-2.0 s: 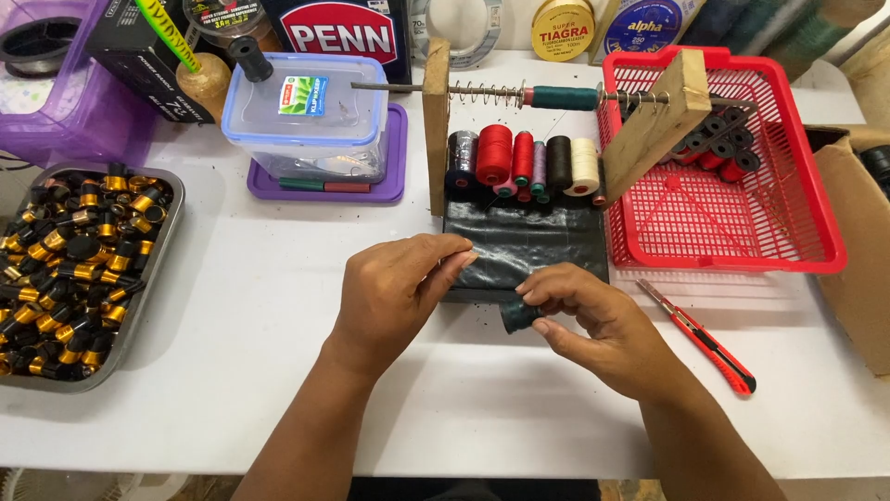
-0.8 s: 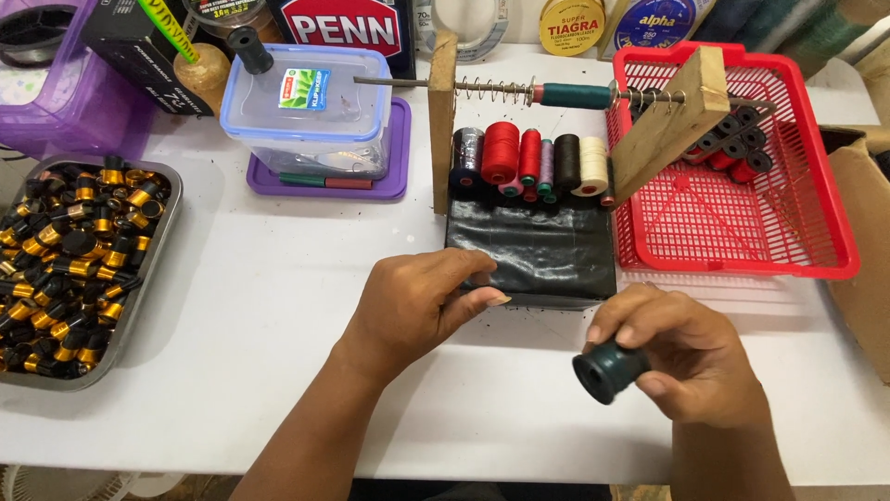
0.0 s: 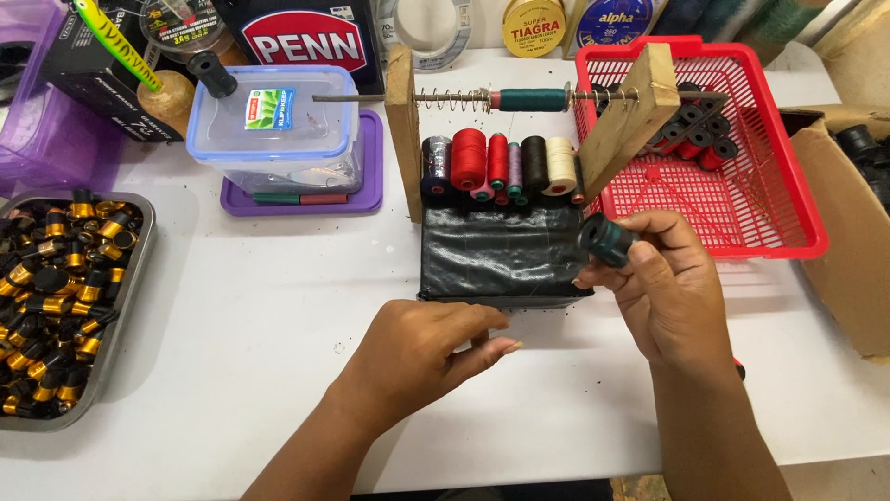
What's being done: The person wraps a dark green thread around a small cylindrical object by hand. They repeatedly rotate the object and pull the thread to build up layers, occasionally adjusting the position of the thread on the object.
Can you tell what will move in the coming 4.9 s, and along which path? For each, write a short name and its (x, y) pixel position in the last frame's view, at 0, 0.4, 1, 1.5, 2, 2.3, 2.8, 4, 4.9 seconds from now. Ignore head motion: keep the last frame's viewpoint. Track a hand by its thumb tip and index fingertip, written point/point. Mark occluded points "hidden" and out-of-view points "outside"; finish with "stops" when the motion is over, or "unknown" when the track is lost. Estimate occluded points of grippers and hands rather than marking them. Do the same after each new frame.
small black cylinder wrapped in dark green thread: (606, 241) (569, 253) (516, 292) (507, 306) (504, 307) (508, 310) (510, 316) (560, 330) (543, 275)
left hand: (510, 343)/(499, 328) (504, 336)/(494, 339) (470, 309)/(466, 318) (459, 282)/(457, 280) (463, 277)/(458, 277) (466, 280)/(460, 279) (470, 277)/(472, 276) (486, 296)/(486, 279) (504, 317)/(515, 304)
right hand: (638, 245)/(628, 228) (586, 259)/(587, 240) (532, 308)/(531, 272) (525, 323)/(520, 286) (524, 323)/(513, 291) (523, 323)/(515, 296) (528, 331)/(519, 301) (589, 340)/(582, 305) (556, 295)/(566, 267)

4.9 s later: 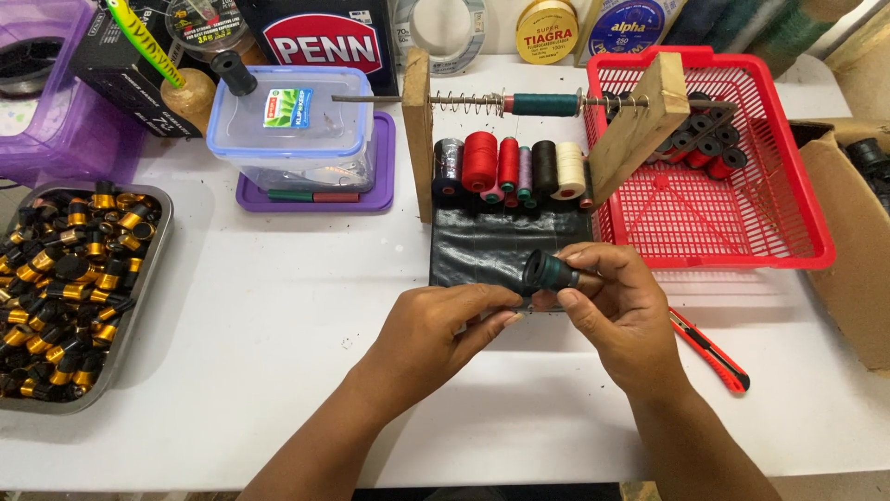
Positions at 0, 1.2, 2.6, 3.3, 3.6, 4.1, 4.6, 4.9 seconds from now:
small black cylinder wrapped in dark green thread: (549, 274) (523, 294) (542, 326) (547, 319) stops
left hand: (511, 313)/(522, 301) (503, 307)/(510, 282) (523, 326)/(539, 310) (524, 324)/(538, 323) (524, 324)/(536, 330) stops
right hand: (562, 294)/(572, 267) (523, 316)/(536, 313) (526, 333)/(534, 302) (533, 329)/(540, 301) (539, 327)/(546, 302) (534, 331)/(538, 305) (546, 330)/(543, 305) (536, 328)/(537, 301)

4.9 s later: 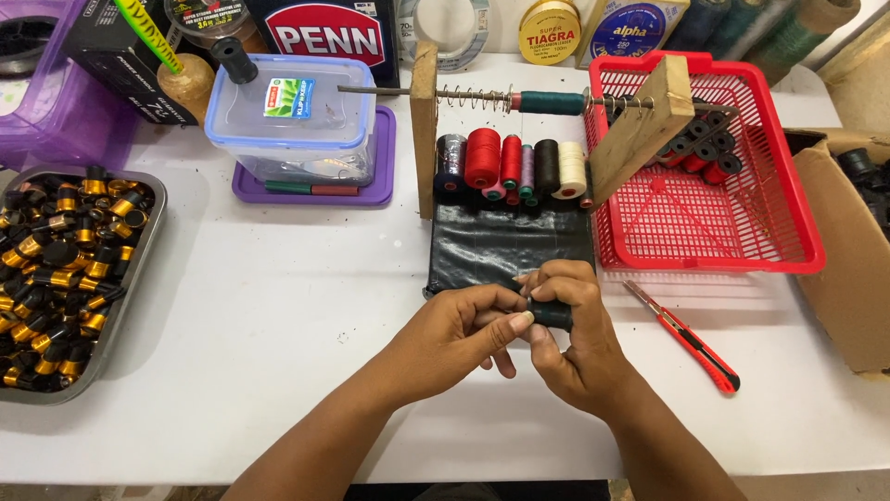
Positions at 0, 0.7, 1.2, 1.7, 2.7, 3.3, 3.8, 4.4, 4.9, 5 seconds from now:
small black cylinder wrapped in dark green thread: (549, 313) (549, 313) (549, 321) (552, 317) (561, 326) (551, 312) (547, 315) (546, 309) (564, 299) (575, 286)
left hand: (528, 321)/(533, 327) (531, 339)/(534, 304) (532, 341)/(540, 300) (534, 342)/(538, 304) (533, 343)/(547, 293) (516, 320)/(530, 293) (515, 322)/(527, 283) (516, 321)/(526, 283) (524, 322)/(531, 290) (523, 318)/(527, 299)
right hand: (538, 325)/(540, 299) (543, 331)/(559, 287) (540, 333)/(545, 308) (546, 338)/(561, 296) (550, 343)/(560, 313) (543, 334)/(555, 288) (536, 335)/(544, 301) (541, 341)/(567, 284) (575, 327)/(586, 285) (586, 313)/(598, 275)

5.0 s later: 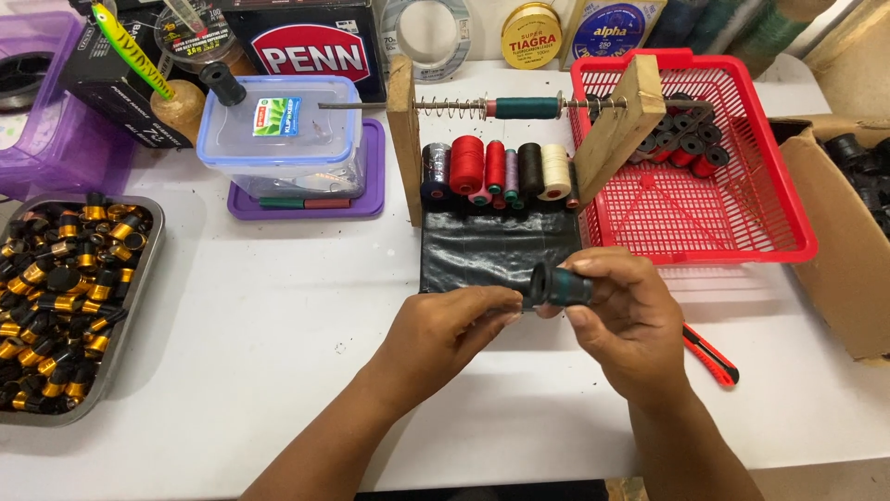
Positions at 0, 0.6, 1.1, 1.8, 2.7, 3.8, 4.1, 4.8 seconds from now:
small black cylinder wrapped in dark green thread: (560, 285) (555, 259) (504, 301) (501, 325) (610, 286) (548, 268) (520, 285) (494, 311)
left hand: (512, 319)/(515, 300) (497, 323)/(503, 323) (468, 291)/(470, 288) (462, 286)/(457, 285) (505, 346)/(497, 315) (478, 330)/(479, 325) (461, 309)/(456, 308) (443, 271)/(444, 268)
right hand: (572, 311)/(582, 273) (565, 275)/(568, 248) (520, 319)/(514, 288) (517, 343)/(511, 312) (639, 299)/(639, 270) (557, 283)/(562, 255) (531, 304)/(531, 272) (507, 336)/(502, 309)

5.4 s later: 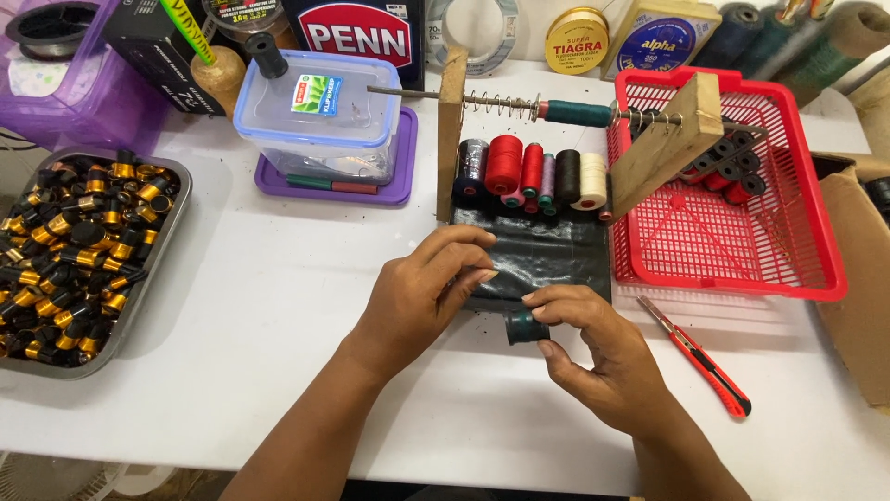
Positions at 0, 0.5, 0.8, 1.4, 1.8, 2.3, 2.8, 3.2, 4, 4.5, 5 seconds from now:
small black cylinder wrapped in dark green thread: (527, 327) (528, 328) (527, 334) (534, 336) (569, 342) (648, 281) (626, 262) (561, 285) (530, 310) (522, 326) (524, 332)
left hand: (486, 271)/(486, 266) (485, 272)/(488, 266) (488, 276)/(485, 269) (485, 273)/(485, 269) (505, 286)/(503, 284) (528, 347)/(531, 326) (521, 363)/(528, 371) (498, 309)/(498, 324) (459, 260)/(468, 268) (470, 264)/(466, 268) (473, 261)/(472, 265)
right hand: (542, 346)/(537, 318) (543, 348)/(539, 321) (542, 353)/(537, 326) (551, 358)/(548, 331) (592, 362)/(593, 335) (672, 298)/(677, 272) (639, 277)/(648, 254) (575, 299)/(577, 273) (546, 330)/(540, 289) (536, 342)/(530, 323) (536, 351)/(531, 326)

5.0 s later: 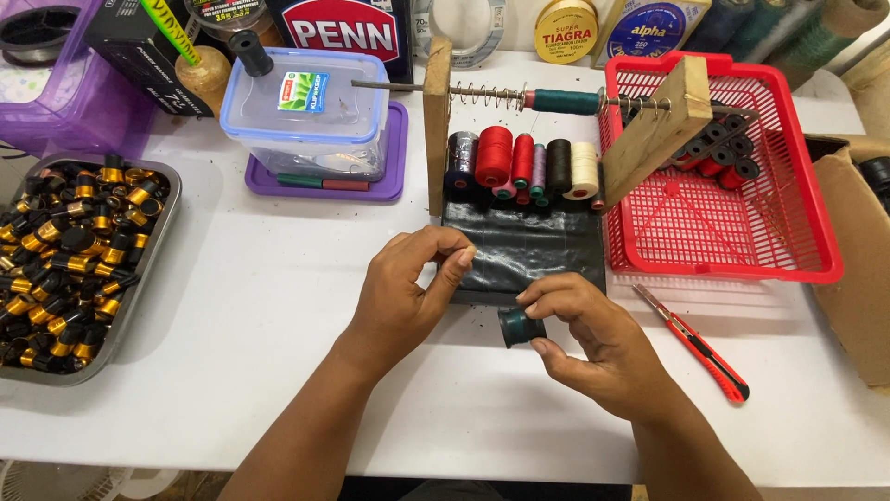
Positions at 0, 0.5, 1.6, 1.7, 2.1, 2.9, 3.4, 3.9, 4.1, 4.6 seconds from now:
small black cylinder wrapped in dark green thread: (521, 326) (530, 332) (635, 262) (626, 259) (581, 268) (529, 309) (525, 320) (530, 327) (549, 343) (614, 312)
left hand: (468, 256)/(467, 259) (470, 257)/(471, 262) (519, 335)/(529, 315) (521, 342)/(530, 323) (517, 346)/(513, 346) (482, 278)/(485, 276) (482, 276)/(481, 271) (480, 274)/(479, 273) (484, 279)/(480, 278) (516, 355)/(519, 336)
right hand: (534, 344)/(529, 319) (542, 356)/(545, 325) (662, 274)/(661, 250) (653, 268)/(650, 248) (596, 276)/(600, 256) (543, 328)/(539, 288) (540, 336)/(532, 297) (544, 349)/(539, 310) (569, 357)/(561, 321) (650, 322)/(627, 287)

